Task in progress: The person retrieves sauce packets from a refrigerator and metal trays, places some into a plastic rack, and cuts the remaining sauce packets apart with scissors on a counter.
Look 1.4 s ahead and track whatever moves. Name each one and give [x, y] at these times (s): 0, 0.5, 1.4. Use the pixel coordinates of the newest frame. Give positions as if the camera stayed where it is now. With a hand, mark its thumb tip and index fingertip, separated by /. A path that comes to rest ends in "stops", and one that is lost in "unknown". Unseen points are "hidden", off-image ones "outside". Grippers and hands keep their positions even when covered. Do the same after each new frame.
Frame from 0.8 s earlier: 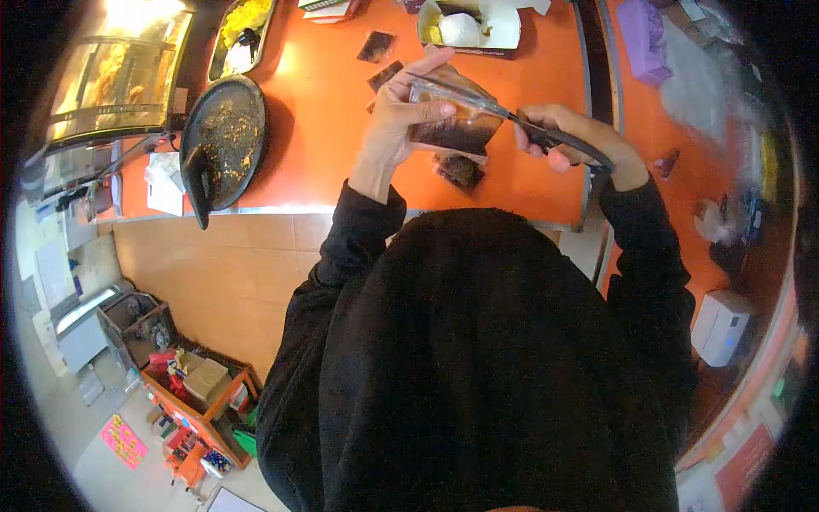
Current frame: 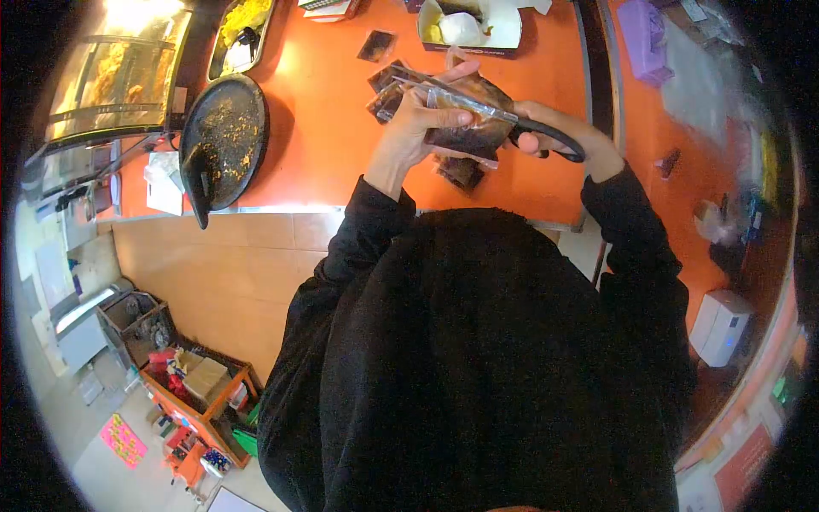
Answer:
black-handled scissors: [494, 111] [482, 122] [549, 142]
dark sauce packet: [481, 93] [479, 102] [431, 85]
left hand: [471, 118]/[471, 67] [473, 135]/[477, 84] [462, 147]/[456, 135]
right hand: [522, 112]/[497, 120] [509, 129]/[503, 143] [458, 165]/[452, 135]

